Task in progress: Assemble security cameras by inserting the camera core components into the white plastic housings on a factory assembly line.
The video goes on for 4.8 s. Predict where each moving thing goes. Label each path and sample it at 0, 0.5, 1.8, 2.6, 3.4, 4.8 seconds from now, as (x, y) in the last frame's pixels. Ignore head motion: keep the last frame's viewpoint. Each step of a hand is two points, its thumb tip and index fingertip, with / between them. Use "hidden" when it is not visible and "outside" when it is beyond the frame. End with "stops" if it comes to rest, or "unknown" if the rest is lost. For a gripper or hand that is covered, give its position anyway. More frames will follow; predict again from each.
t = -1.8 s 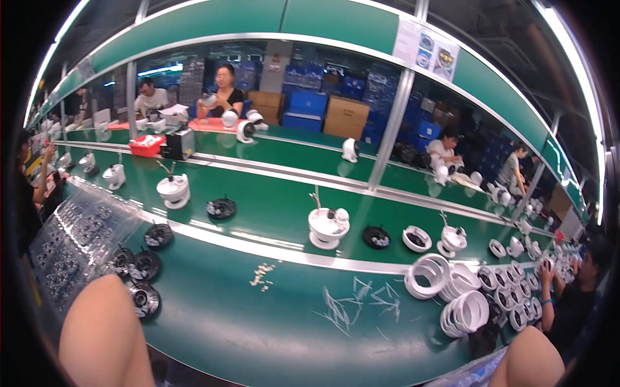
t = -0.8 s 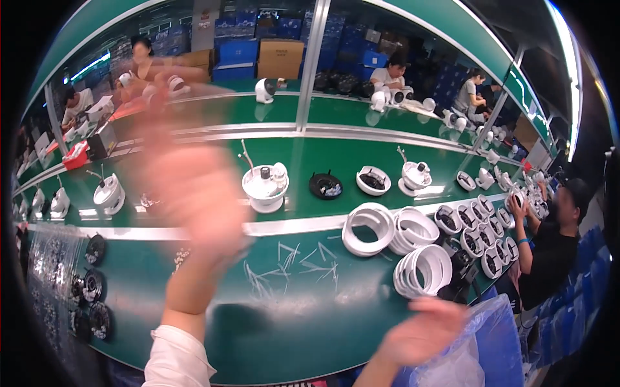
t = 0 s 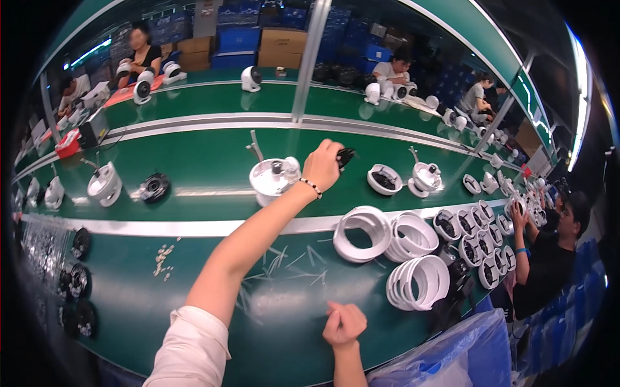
black camera core with circuit board: (341, 158) (204, 300) (197, 269) (201, 309) (189, 319) (125, 207)
white plastic housing ring: (363, 232) (363, 232) (222, 329) (189, 312) (185, 322) (125, 207)
white plastic housing ring: hidden hidden (350, 244) (350, 244) (350, 244) (369, 214)
left hand: (334, 159)/(340, 151) (180, 292)/(179, 283) (184, 287)/(171, 267) (176, 285)/(203, 286) (179, 294)/(204, 292) (237, 171)/(242, 154)
right hand: (335, 309)/(331, 302) (389, 212)/(385, 192) (229, 334)/(228, 286) (200, 345)/(216, 275) (205, 349)/(194, 288) (405, 198)/(407, 197)

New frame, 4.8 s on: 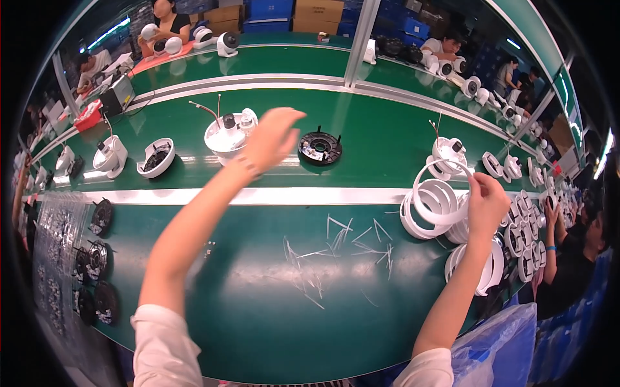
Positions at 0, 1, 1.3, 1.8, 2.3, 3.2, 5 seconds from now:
black camera core with circuit board: (320, 148) (237, 225) (223, 250) (215, 297) (214, 306) (204, 306) (138, 197)
black camera core with circuit board: (102, 217) (102, 217) (102, 217) (102, 217) (102, 217) (102, 217) (128, 222)
white plastic housing ring: (443, 192) (263, 326) (259, 291) (199, 310) (192, 321) (194, 316) (138, 197)
left hand: (294, 134)/(301, 114) (221, 235)/(213, 218) (217, 267)/(200, 237) (201, 256)/(239, 263) (197, 257)/(245, 263) (202, 261)/(232, 263) (131, 210)/(125, 200)
right hand: (474, 178)/(476, 178) (281, 339)/(275, 274) (267, 299)/(320, 227) (223, 333)/(248, 258) (226, 331)/(244, 266) (222, 326)/(235, 268) (472, 279)/(483, 276)

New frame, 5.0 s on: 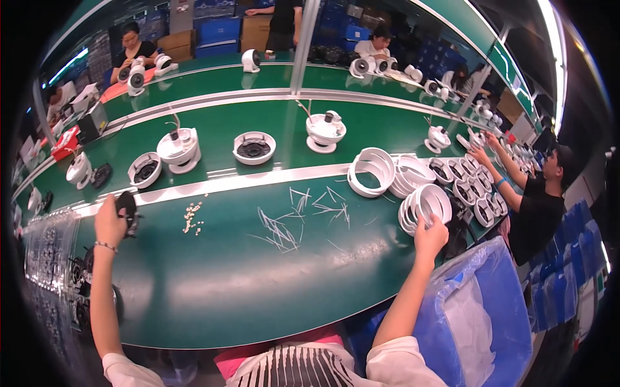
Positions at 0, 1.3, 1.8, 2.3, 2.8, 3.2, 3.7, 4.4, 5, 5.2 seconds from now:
black camera core with circuit board: (126, 213) (180, 240) (188, 242) (218, 256) (217, 252) (218, 261) (218, 259) (219, 251) (197, 149) (212, 149)
black camera core with circuit board: (101, 175) (101, 175) (101, 175) (101, 175) (101, 175) (101, 175) (101, 175) (101, 175) (101, 175) (175, 148)
white plastic housing ring: (431, 206) (268, 277) (265, 278) (231, 252) (221, 255) (220, 263) (219, 261) (222, 249) (197, 148) (212, 148)
left hand: (122, 212)/(116, 203) (201, 251)/(183, 225) (207, 256)/(192, 230) (203, 232)/(241, 232) (209, 233)/(238, 231) (203, 229)/(241, 235) (211, 245)/(235, 238) (208, 228)/(230, 231) (183, 148)/(184, 147) (167, 138)/(167, 135)
right hand: (422, 218)/(432, 214) (263, 295)/(278, 295) (281, 305)/(274, 237) (244, 285)/(256, 212) (238, 291)/(237, 216) (243, 295)/(228, 221) (231, 291)/(235, 230) (241, 274)/(230, 258) (247, 272)/(241, 245) (248, 275)/(242, 249)

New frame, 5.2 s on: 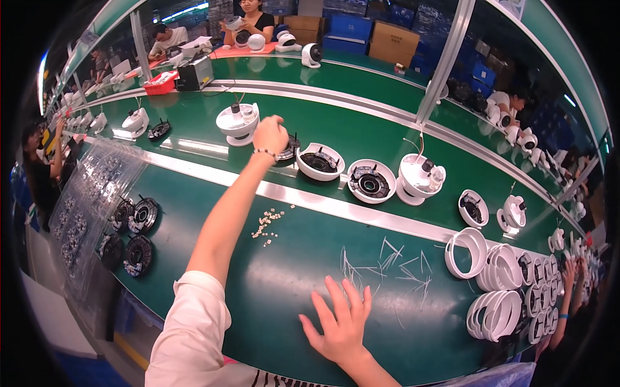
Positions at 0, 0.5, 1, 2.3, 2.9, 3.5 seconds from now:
black camera core with circuit board: (285, 149) (273, 148) (263, 248) (240, 249) (277, 282) (277, 295)
white plastic housing ring: (467, 253) (467, 253) (457, 248) (301, 309) (294, 280) (281, 299)
left hand: (278, 128)/(279, 125) (267, 139)/(262, 126) (251, 240)/(256, 226) (248, 256)/(247, 231) (257, 257)/(275, 258) (255, 249)/(296, 271)
right hand: (307, 317)/(315, 295) (337, 294)/(349, 277) (444, 262)/(449, 260) (292, 333)/(341, 276) (274, 302)/(335, 246) (261, 329)/(317, 264)

